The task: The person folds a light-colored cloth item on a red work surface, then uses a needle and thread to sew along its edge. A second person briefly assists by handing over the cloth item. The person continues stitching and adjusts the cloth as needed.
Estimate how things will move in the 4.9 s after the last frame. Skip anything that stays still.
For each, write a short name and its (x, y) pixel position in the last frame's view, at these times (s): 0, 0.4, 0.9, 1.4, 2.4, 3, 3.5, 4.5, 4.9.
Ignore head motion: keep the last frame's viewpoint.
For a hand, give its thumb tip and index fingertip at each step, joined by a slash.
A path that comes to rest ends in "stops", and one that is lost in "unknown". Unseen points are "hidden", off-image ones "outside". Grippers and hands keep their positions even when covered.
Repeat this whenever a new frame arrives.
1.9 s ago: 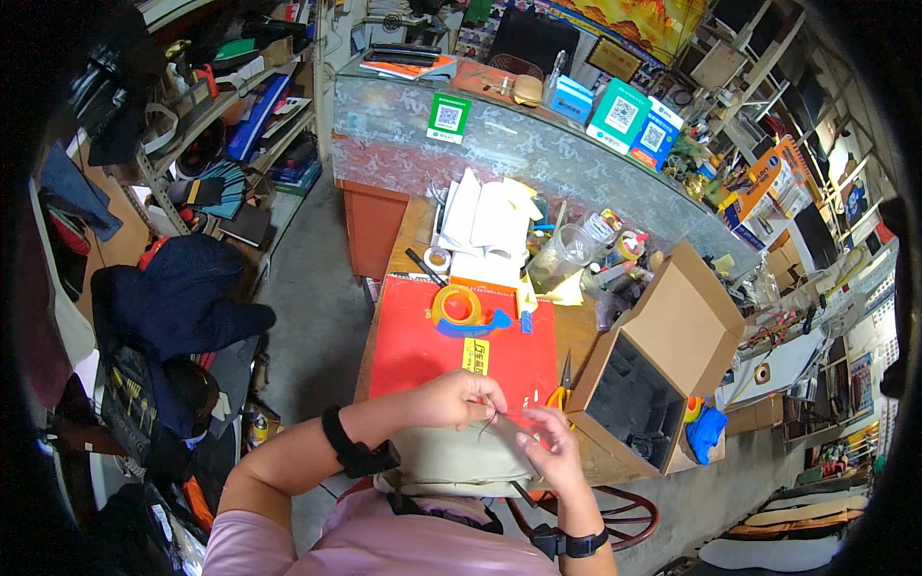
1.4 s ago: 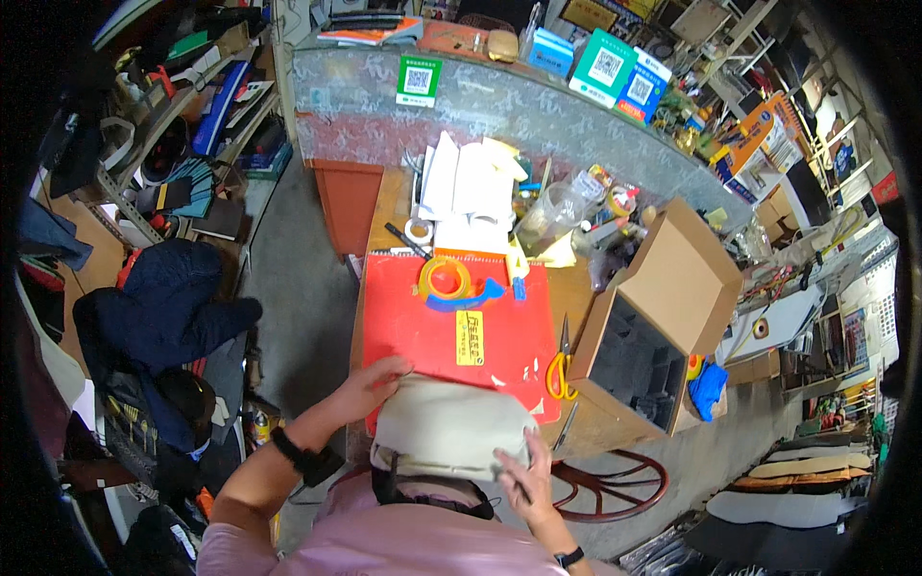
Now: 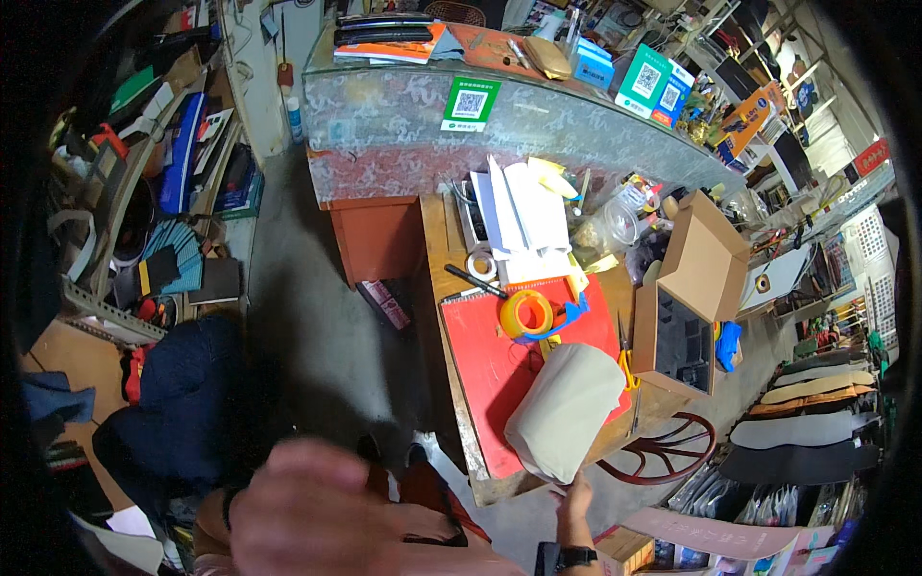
needle with dark thread: hidden hidden hidden hidden (506, 254) (519, 262) (535, 324) (555, 481) (538, 489)
stack of curled white papers: (520, 210) (520, 210) (527, 209) (557, 204) (532, 213) stops
left hand: (364, 542)/(387, 533) (445, 277)/(448, 277) (508, 221)/(508, 231) (525, 189)/(529, 194) (493, 235)/(490, 232) (508, 255)/(513, 261) (527, 279)/(519, 288) (545, 477)/(536, 478) (543, 468)/(537, 465)
right hand: (582, 469)/(567, 470) (576, 419)/(565, 418) (549, 370)/(530, 371) (544, 250)/(561, 237) (510, 260)/(511, 253) (538, 266)/(530, 266) (554, 352)/(541, 352) (560, 494)/(548, 485) (536, 508)/(532, 507)

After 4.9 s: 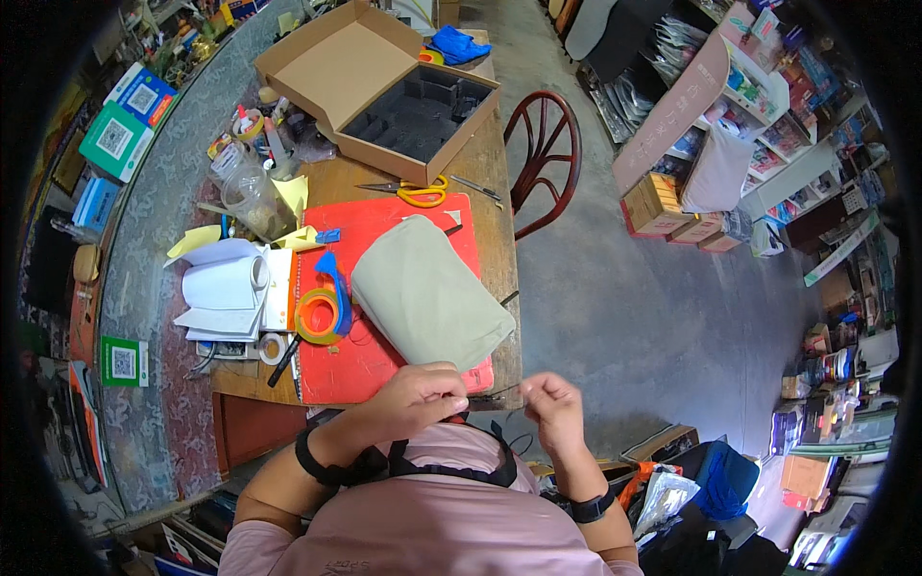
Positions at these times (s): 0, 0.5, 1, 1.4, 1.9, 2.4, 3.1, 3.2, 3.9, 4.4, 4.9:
needle with dark thread: (493, 393) (454, 370) (444, 354) (444, 365) (496, 362) (449, 361) (414, 364) (431, 388) (412, 373) (447, 384) (407, 386)
left hand: (461, 397)/(456, 399) (426, 361)/(425, 368) (405, 317)/(405, 326) (440, 345)/(439, 345) (458, 375)/(458, 385) (410, 333)/(413, 350) (407, 357)/(409, 372) (418, 377)/(419, 386) (332, 312)/(336, 329) (320, 356)/(320, 371) (313, 351)/(318, 363)
right hand: (523, 389)/(519, 393) (529, 405)/(526, 414) (536, 434)/(532, 433) (452, 382)/(453, 365) (506, 359)/(505, 364) (490, 391)/(496, 394) (462, 398)/(458, 381) (438, 396)/(437, 375) (479, 422)/(475, 426) (520, 405)/(519, 405) (515, 418)/(515, 424)

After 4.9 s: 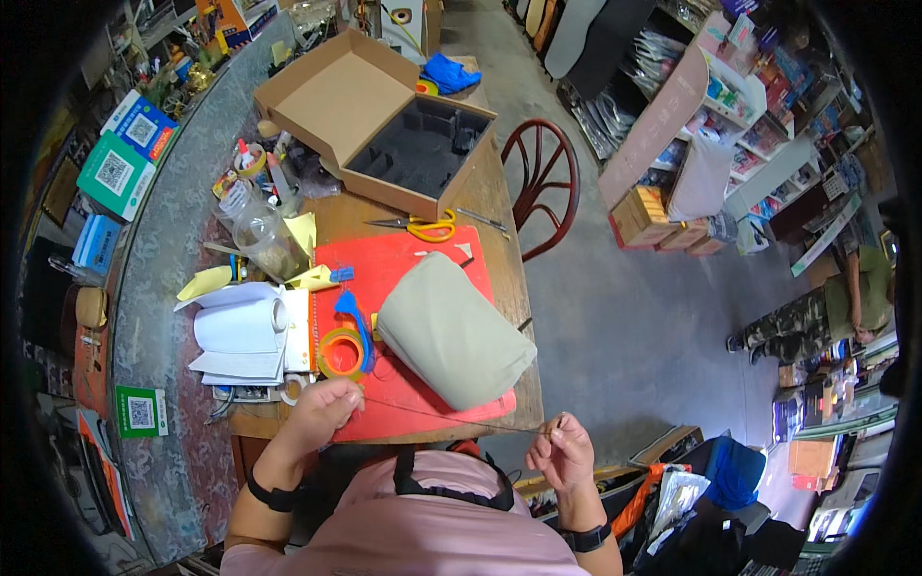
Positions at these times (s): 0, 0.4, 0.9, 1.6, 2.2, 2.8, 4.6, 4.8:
needle with dark thread: (449, 418) (431, 422) (414, 447) (402, 434) (420, 433) (436, 414) (471, 404) (496, 398)
left hand: (352, 393)/(357, 404) (330, 397)/(338, 404) (362, 433)/(366, 445) (305, 424)/(313, 437) (341, 452)/(339, 445) (420, 414)/(424, 413) (412, 386)/(412, 388) (438, 420)/(437, 423)
right hand: (550, 434)/(550, 439) (534, 443)/(529, 433) (470, 466)/(465, 466) (560, 434)/(557, 430) (529, 384)/(525, 389) (453, 414)/(445, 410) (509, 411)/(496, 411) (529, 393)/(519, 388)

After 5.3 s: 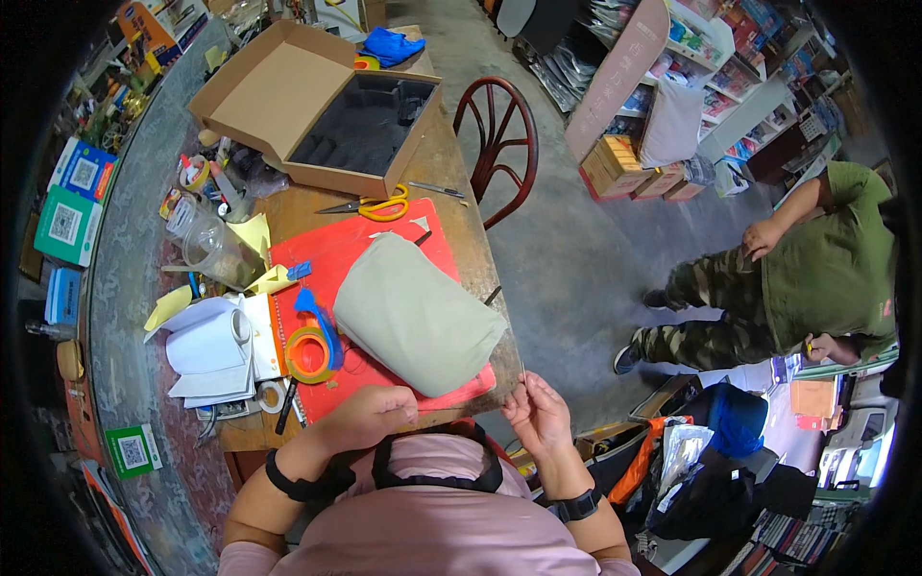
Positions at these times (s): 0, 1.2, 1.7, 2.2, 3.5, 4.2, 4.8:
light gray-green cloth-covered headrest: (418, 314) (412, 348) (416, 364) (406, 368) (391, 357) stops
needle with dark thread: (475, 399) hidden hidden hidden (485, 368) stops
left hand: (412, 414)/(412, 420) (330, 320)/(333, 321) (337, 354)/(342, 351) (318, 368)/(318, 365) (472, 375)/(470, 364) stops
right hand: (535, 376)/(525, 376) (496, 361)/(496, 340) (510, 366)/(504, 349) (501, 364)/(494, 343) (499, 380)/(491, 364) (485, 383)/(482, 385) (482, 376)/(479, 376)

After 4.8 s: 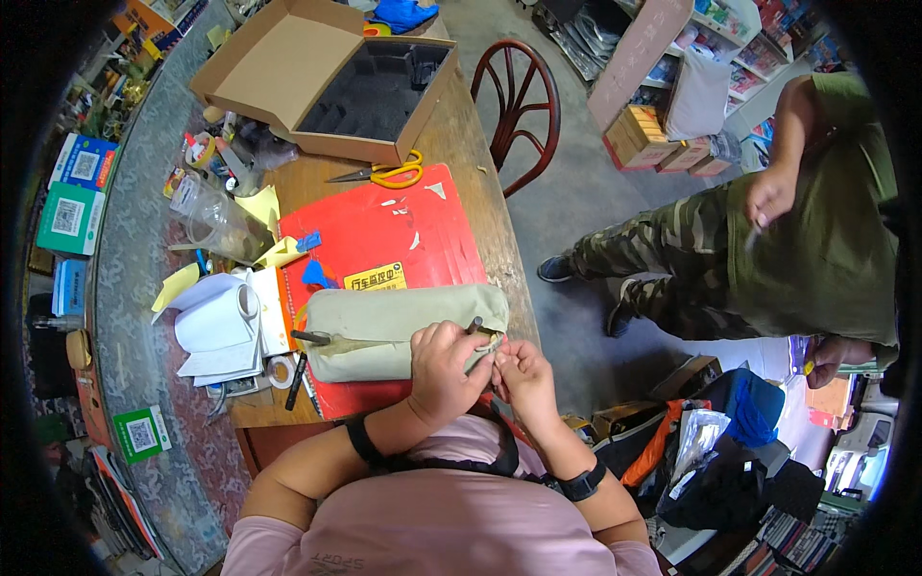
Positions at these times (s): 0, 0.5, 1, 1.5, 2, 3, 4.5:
needle with dark thread: (498, 350) (497, 351) (496, 343) (499, 337) (495, 338) (503, 342) (510, 317)
left hand: (484, 354)/(484, 346) (482, 356)/(482, 348) (482, 360)/(483, 355) (476, 331)/(496, 314) (486, 331)/(485, 322) (488, 340)/(490, 332) (490, 336)/(494, 330)
right hand: (497, 353)/(494, 353) (497, 361)/(500, 360) (497, 349)/(495, 351) (497, 351)/(496, 345) (496, 350)/(495, 346) (504, 347)/(508, 345) (521, 303)/(522, 304)

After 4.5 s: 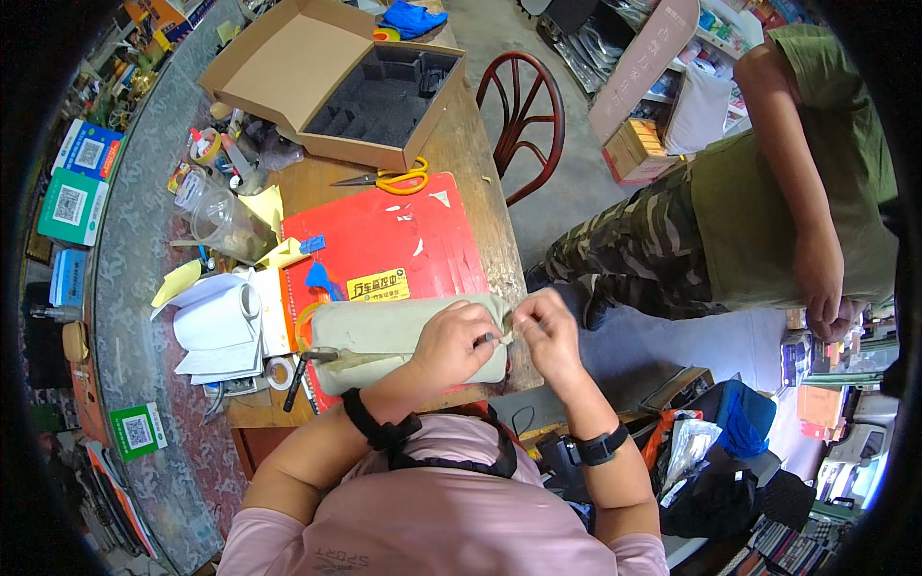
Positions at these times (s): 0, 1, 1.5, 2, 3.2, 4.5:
needle with dark thread: (513, 325) (658, 337) (662, 355) (661, 361) (517, 344) (486, 355)
left hand: (493, 344)/(497, 338) (488, 333)/(489, 328) (484, 329)/(487, 324) (481, 322)/(483, 317) (483, 321)/(481, 311) (473, 355)/(482, 358)
right hand: (524, 313)/(525, 313) (878, 350)/(871, 339) unknown

